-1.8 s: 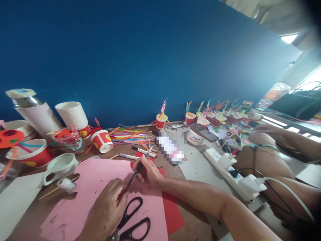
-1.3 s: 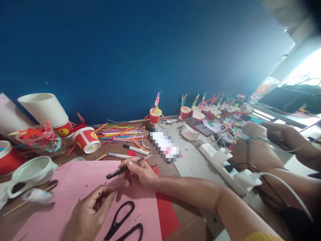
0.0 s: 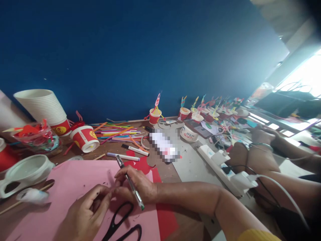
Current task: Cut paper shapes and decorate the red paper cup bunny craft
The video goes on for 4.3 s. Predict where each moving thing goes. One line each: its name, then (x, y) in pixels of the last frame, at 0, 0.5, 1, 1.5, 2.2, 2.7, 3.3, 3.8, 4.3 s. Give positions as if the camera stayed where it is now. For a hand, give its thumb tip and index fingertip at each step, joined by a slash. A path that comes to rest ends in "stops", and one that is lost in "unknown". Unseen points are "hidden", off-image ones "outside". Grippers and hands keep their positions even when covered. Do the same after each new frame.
black and silver pen: (130, 183) (130, 181) (129, 182) (129, 183) (129, 185) (128, 187) (128, 188) (124, 205) (128, 199)
small pink paper cutout: (112, 191) (114, 188) (111, 193) (111, 191) (108, 191) (110, 191) (102, 193) (96, 196) (102, 195)
dark pen cap: (120, 161) (120, 161) (119, 162) (118, 163) (120, 163) (117, 166) (115, 167) (109, 183) (110, 184)
left hand: (109, 194)/(109, 196) (113, 193)/(112, 195) (110, 195)/(110, 199) (111, 193)/(111, 197) (100, 193)/(106, 192) (105, 198)/(106, 202) (95, 198)/(99, 201) (94, 194)/(94, 201) (98, 196)/(101, 200)
right hand: (116, 191)/(116, 178) (119, 192)/(117, 175) (116, 193)/(115, 178) (117, 193)/(116, 178) (119, 188)/(116, 179) (116, 191)/(115, 182) (118, 190)/(113, 187) (114, 219)/(117, 207) (120, 201)/(118, 205)

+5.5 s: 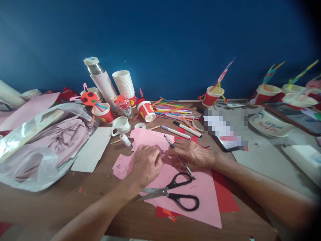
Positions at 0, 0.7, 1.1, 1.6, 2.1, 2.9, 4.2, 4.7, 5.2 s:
black and silver pen: (180, 158) (178, 147) (179, 146) (177, 151) (179, 157) (180, 157) (146, 103) (159, 107) (160, 107)
red paper cup bunny: (146, 110) (146, 110) (146, 110) (146, 110) (146, 110) (146, 110) (148, 112) (151, 115) (152, 113)
large pink paper sheet: (171, 174) (171, 174) (172, 172) (172, 172) (173, 177) (175, 182) (172, 167) stops
small pink paper cutout: (164, 154) (165, 154) (166, 154) (167, 158) (168, 160) hidden (171, 168) stops
dark pen cap: (168, 140) (174, 130) (174, 129) (170, 133) (171, 139) (175, 136) (145, 89) (158, 92) (164, 93)
left hand: (158, 156)/(160, 160) (159, 156)/(161, 159) (161, 156)/(162, 159) (162, 158)/(163, 162) (163, 162)/(165, 165) (167, 174)/(168, 177) (169, 169)/(163, 173) stops
right hand: (176, 162)/(169, 157) (172, 150)/(171, 142) (171, 151)/(169, 138) (171, 156)/(167, 149) (174, 162)/(171, 159) (176, 160)/(170, 156) (148, 109)/(141, 103) (159, 112)/(153, 109) (161, 112)/(156, 110)

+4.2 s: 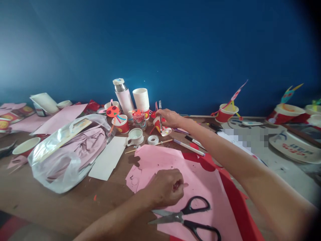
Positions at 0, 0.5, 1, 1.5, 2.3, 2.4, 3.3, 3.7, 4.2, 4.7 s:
black and silver pen: (160, 116) (173, 121) (175, 122) (172, 124) (176, 120) (176, 120) (175, 121) (173, 123) (177, 117) (173, 124)
red paper cup bunny: (161, 125) (165, 129) (166, 127) (163, 126) (168, 128) (168, 128) (167, 125) (165, 129) (167, 123) (166, 126)
dark pen cap: (160, 104) (173, 108) (178, 109) (176, 111) (177, 108) (177, 108) (178, 108) (175, 111) (182, 105) (175, 112)
right hand: (161, 122)/(155, 117) (173, 126)/(168, 124) (175, 126)/(170, 124) (173, 127)/(168, 126) (176, 124)/(171, 122) (176, 124)/(171, 123) (176, 124)/(171, 123) (173, 127)/(169, 126) (177, 122)/(171, 119) (173, 127)/(169, 126)

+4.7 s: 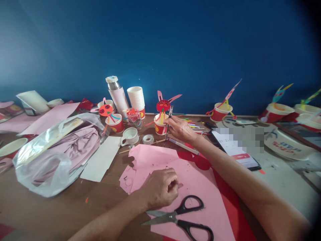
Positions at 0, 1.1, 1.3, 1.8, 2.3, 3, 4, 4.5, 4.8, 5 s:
black and silver pen: (169, 123) (170, 116) (168, 112) (158, 109) (158, 107) (154, 109) (197, 184) (195, 180) (192, 180) (193, 177)
red paper cup bunny: (161, 125) (161, 126) (160, 121) (154, 119) (154, 113) (150, 116) stops
small pink paper cutout: (181, 185) (181, 185) (180, 185) (179, 185) (179, 185) (180, 185) (177, 175) stops
dark pen cap: (171, 110) (173, 105) (171, 101) (159, 97) (161, 96) (155, 99) (189, 158) (189, 152) (185, 152) (186, 151)
left hand: (173, 186)/(173, 189) (175, 185)/(173, 190) (178, 187)/(173, 190) (177, 187)/(173, 190) (176, 186)/(172, 189) (175, 186)/(172, 189) (173, 175)/(172, 181) (175, 178)/(175, 183) (175, 178)/(176, 182) (175, 175)/(177, 178)
right hand: (169, 126)/(165, 125) (170, 122)/(164, 119) (168, 117)/(163, 115) (158, 111)/(154, 110) (159, 109)/(155, 107) (155, 112)/(150, 110) (190, 188)/(188, 187) (186, 177)/(185, 173) (182, 175)/(181, 174) (182, 172)/(183, 170)

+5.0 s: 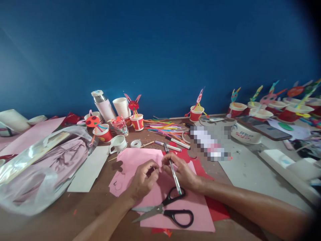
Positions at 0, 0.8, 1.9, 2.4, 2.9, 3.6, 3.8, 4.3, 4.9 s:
black and silver pen: (173, 169) (172, 169) (172, 170) (172, 172) (171, 177) (172, 174) (178, 164) (181, 172) (178, 166)
small pink paper cutout: (161, 169) (162, 170) (160, 168) (161, 169) (160, 169) (167, 174) (161, 170) (160, 167) hidden
dark pen cap: (166, 149) (165, 149) (165, 150) (165, 152) (165, 156) (167, 154) (172, 144) (164, 156) (162, 179)
left hand: (158, 171)/(160, 174) (160, 172)/(161, 175) (159, 168)/(158, 173) (157, 167)/(159, 172) (155, 167)/(157, 170) (165, 186)/(167, 189) (157, 175)/(161, 175) (159, 166)/(157, 163) (167, 179)/(160, 192)
right hand: (164, 167)/(165, 165) (164, 168)/(163, 164) (164, 168)/(163, 166) (166, 169)/(164, 168) (167, 172)/(164, 172) (170, 172)/(165, 167) (171, 162)/(170, 157) (171, 174)/(164, 168) (168, 170)/(166, 175)

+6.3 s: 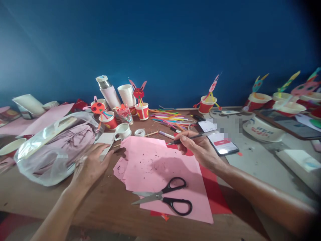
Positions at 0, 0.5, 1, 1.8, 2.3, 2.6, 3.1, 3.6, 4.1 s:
black and silver pen: (192, 137) (190, 143) (181, 148) (181, 153) (182, 149) (182, 151) (181, 152) stops
left hand: (114, 150)/(113, 147) (168, 200)/(168, 200) (174, 197)/(169, 185) (177, 201)/(170, 186) stops
right hand: (182, 137)/(176, 142) (174, 147)/(174, 145) (171, 154)/(171, 155) (171, 160)/(171, 162) (173, 156)/(172, 160) (173, 159)/(171, 161) stops

